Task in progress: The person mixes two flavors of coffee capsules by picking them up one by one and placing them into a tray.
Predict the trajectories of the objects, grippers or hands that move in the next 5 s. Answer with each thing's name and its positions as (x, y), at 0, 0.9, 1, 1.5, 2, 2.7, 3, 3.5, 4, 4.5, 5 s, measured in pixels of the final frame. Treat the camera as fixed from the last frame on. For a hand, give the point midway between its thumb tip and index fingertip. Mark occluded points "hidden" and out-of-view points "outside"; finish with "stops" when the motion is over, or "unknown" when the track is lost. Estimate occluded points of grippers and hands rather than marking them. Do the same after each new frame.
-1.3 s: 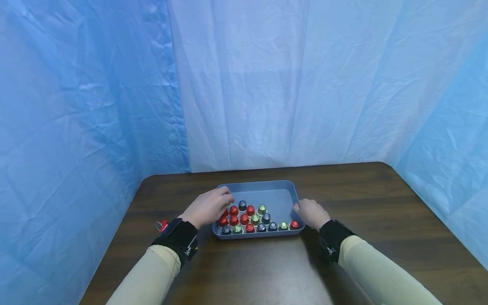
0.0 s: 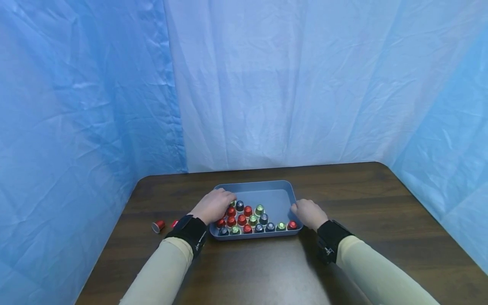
red coffee capsule: (158, 226) hidden hidden hidden hidden hidden hidden hidden hidden (191, 205) (202, 203)
left hand: (232, 204) (217, 204) (214, 205) (196, 208) (180, 212) (168, 220) (166, 223) (172, 217) (182, 211) (193, 207) (204, 205)

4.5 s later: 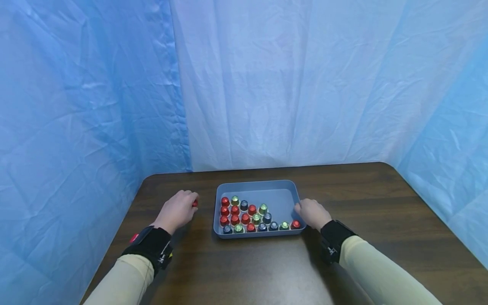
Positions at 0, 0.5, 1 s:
red coffee capsule: (195, 203) (206, 202) (219, 200)
left hand: (197, 206) (208, 204) (220, 202)

